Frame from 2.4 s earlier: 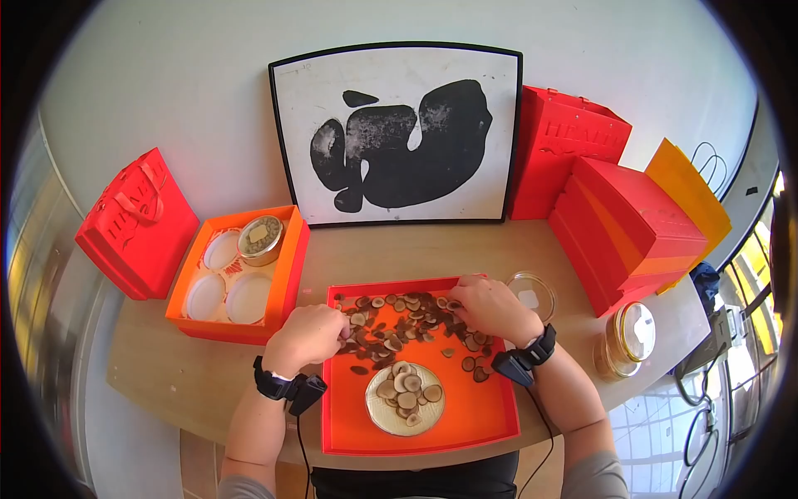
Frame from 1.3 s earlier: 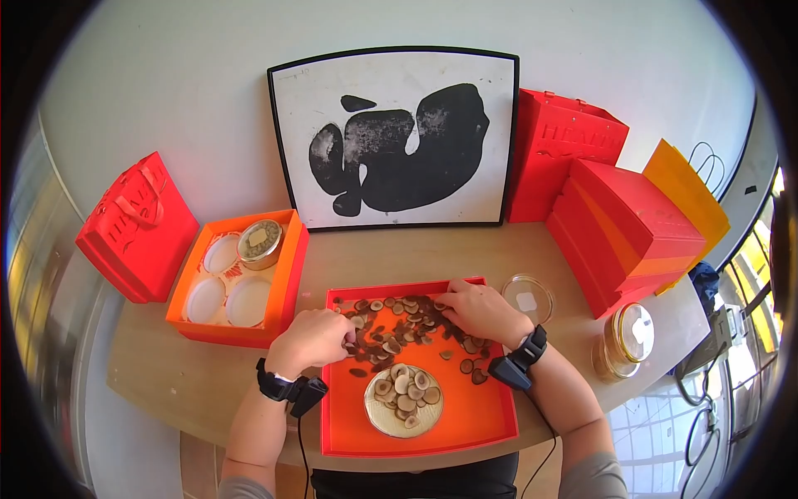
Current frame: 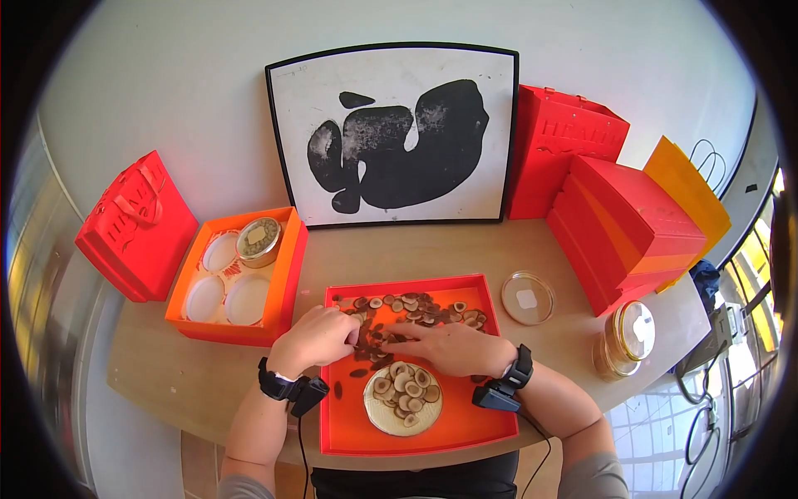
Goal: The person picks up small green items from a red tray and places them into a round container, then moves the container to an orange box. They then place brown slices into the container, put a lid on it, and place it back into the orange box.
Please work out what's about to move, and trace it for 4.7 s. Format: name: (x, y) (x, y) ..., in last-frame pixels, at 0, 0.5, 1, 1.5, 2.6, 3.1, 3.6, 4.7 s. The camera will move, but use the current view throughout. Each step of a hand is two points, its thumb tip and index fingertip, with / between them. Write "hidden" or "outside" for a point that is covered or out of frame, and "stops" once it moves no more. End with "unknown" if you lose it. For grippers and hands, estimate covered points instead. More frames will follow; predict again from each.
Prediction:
left hand: (350, 349)/(345, 342) (361, 337)/(350, 335) (385, 353)/(371, 349) (373, 357)/(380, 346) (370, 315)/(368, 313) (385, 358)/(384, 346) (375, 353)/(368, 345) (387, 378)/(385, 362)
right hand: (423, 353)/(389, 344) (418, 341)/(415, 329) (415, 338)/(415, 325) (412, 375)/(403, 357) (420, 328)/(423, 323) (420, 335)/(424, 324) (431, 334)/(434, 318) (420, 363)/(414, 352)

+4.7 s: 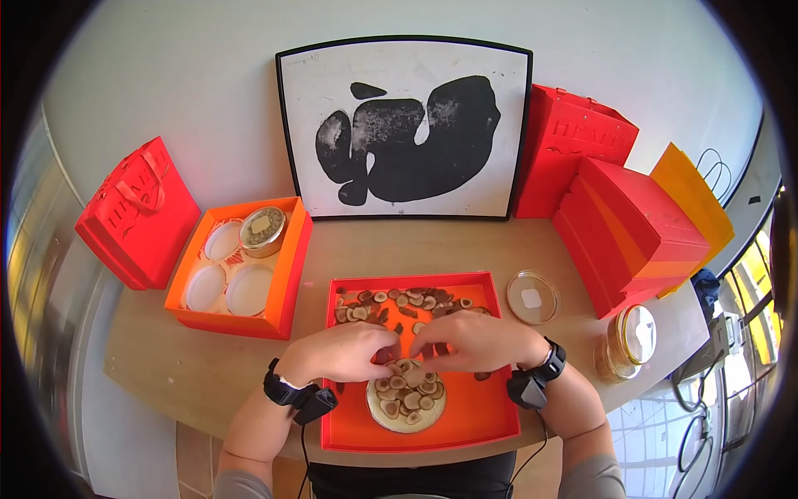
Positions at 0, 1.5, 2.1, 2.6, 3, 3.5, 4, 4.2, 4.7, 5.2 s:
left hand: (391, 374)/(389, 357) (353, 321)/(354, 313) (356, 317)/(356, 314) (356, 306)/(355, 305) (360, 303)/(358, 302) (362, 305)/(362, 301) (403, 366)/(405, 363) (405, 375)/(406, 371) (395, 371)/(399, 364) (350, 317)/(355, 311)
right hand: (426, 360)/(420, 348) (434, 333)/(437, 324) (437, 323)/(425, 301) (442, 319)/(432, 306) (442, 302)/(441, 300) (431, 344)/(418, 335) (438, 321)/(426, 311) (439, 318)/(431, 313) (445, 311)/(436, 307) (427, 327)/(424, 320)

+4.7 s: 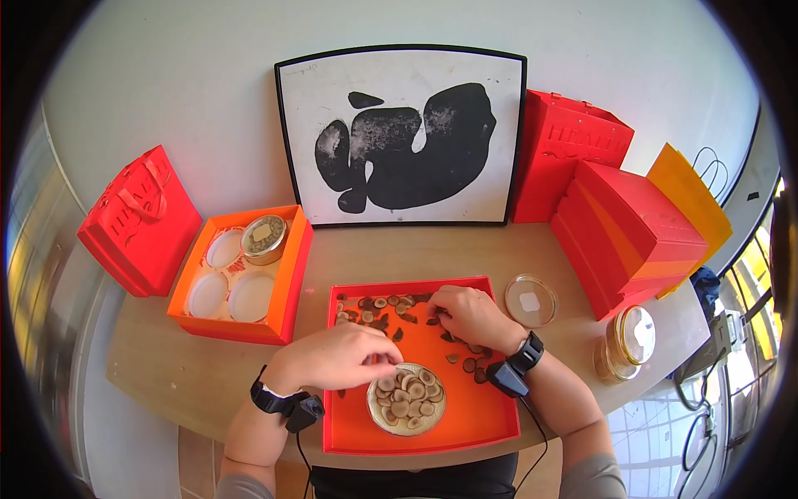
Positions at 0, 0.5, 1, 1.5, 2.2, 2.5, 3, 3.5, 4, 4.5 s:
left hand: (394, 374)/(398, 367) (351, 323)/(355, 317) (341, 322)/(340, 319) (352, 312)/(348, 314) (407, 378)/(399, 376) (403, 381)/(406, 371) (354, 320)/(358, 314) (346, 324)/(351, 323) (349, 326)/(350, 325) (400, 394)/(404, 388)
right hand: (443, 315)/(435, 312) (425, 331)/(423, 324) (458, 313)/(453, 300) (454, 312)/(447, 304) (453, 304)/(454, 300) (452, 299)/(449, 295) (434, 359)/(419, 350) (489, 336)/(485, 330) (475, 340)/(475, 332) (469, 330)/(463, 325)

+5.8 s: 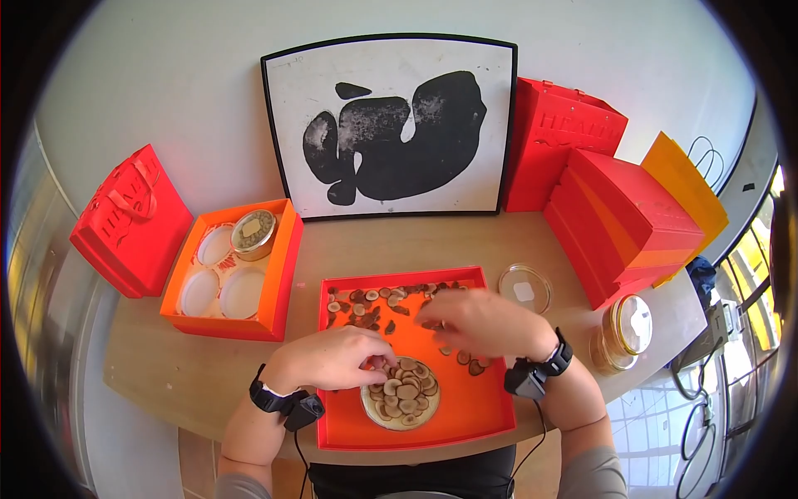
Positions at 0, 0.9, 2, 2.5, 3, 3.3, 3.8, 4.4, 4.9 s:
right hand: (438, 338)/(424, 323) (477, 312)/(473, 303) (426, 349)/(422, 346) (474, 328)/(469, 307) (473, 332)/(472, 318) (463, 312)/(466, 302) (455, 303)/(459, 297) (480, 324)/(473, 316) (479, 328)/(477, 320)

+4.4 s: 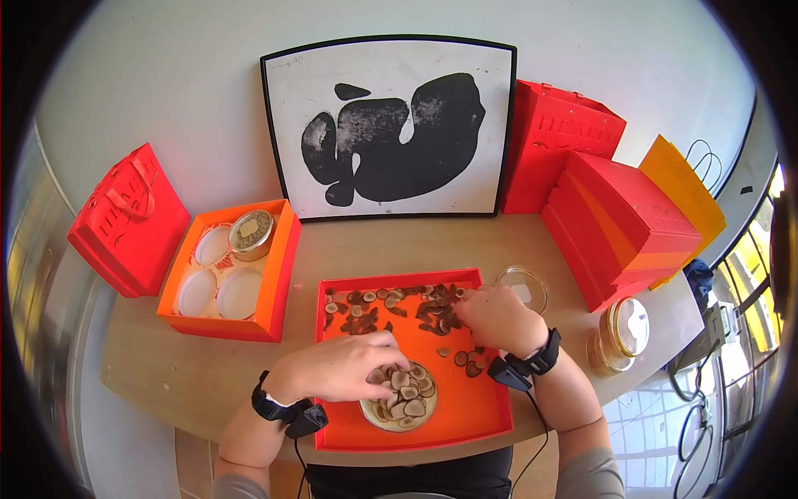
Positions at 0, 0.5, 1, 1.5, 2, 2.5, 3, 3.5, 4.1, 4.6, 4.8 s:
clear gold-rimmed lid with label: (522, 289) (522, 289) (522, 289) (522, 289) (522, 289) (522, 289) (514, 289) (419, 340) (396, 401) stops
left hand: (392, 391)/(399, 370) (391, 393)/(395, 378) (389, 376)/(390, 370) (387, 373)/(387, 367) (354, 334)/(351, 327) (365, 351)/(364, 341) (363, 348)/(362, 339) (358, 345)/(359, 336) (371, 387)/(370, 354) (375, 427)/(383, 361) (377, 425)/(387, 357)
right hand: (477, 326)/(470, 318) (476, 329)/(474, 322) (462, 318)/(466, 310) (463, 318)/(464, 312) (462, 316)/(459, 310) (528, 280)/(523, 254) (510, 316)/(502, 267) (447, 378)/(450, 320) (433, 412)/(413, 377) (422, 429)/(385, 366) (423, 431)/(394, 367)

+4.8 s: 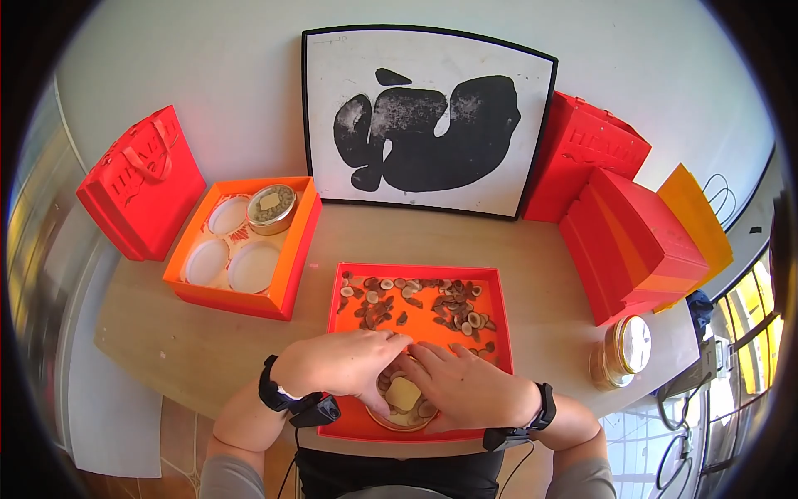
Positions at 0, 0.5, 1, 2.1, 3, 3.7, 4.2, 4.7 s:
round clear container of brown slices: (404, 393) (413, 389) (421, 388) (419, 390) (216, 191) (227, 204) (222, 209) (223, 214)
clear gold-rimmed lid with label: (403, 393) (414, 386) (421, 384) (419, 386) (215, 184) (225, 199) (221, 203) (221, 207)
left hand: (386, 414)/(403, 347) (386, 416)/(417, 338) (390, 414)/(420, 337) (396, 426)/(421, 334) (233, 211)/(206, 172) (240, 211)/(214, 192) (217, 194)/(201, 183) (303, 280)/(306, 259)
right hand: (430, 424)/(409, 357) (443, 417)/(419, 351) (455, 417)/(429, 356) (452, 419)/(434, 359) (462, 364)/(459, 324) (465, 356)/(457, 317) (492, 337)/(488, 297) (524, 349)/(526, 304)

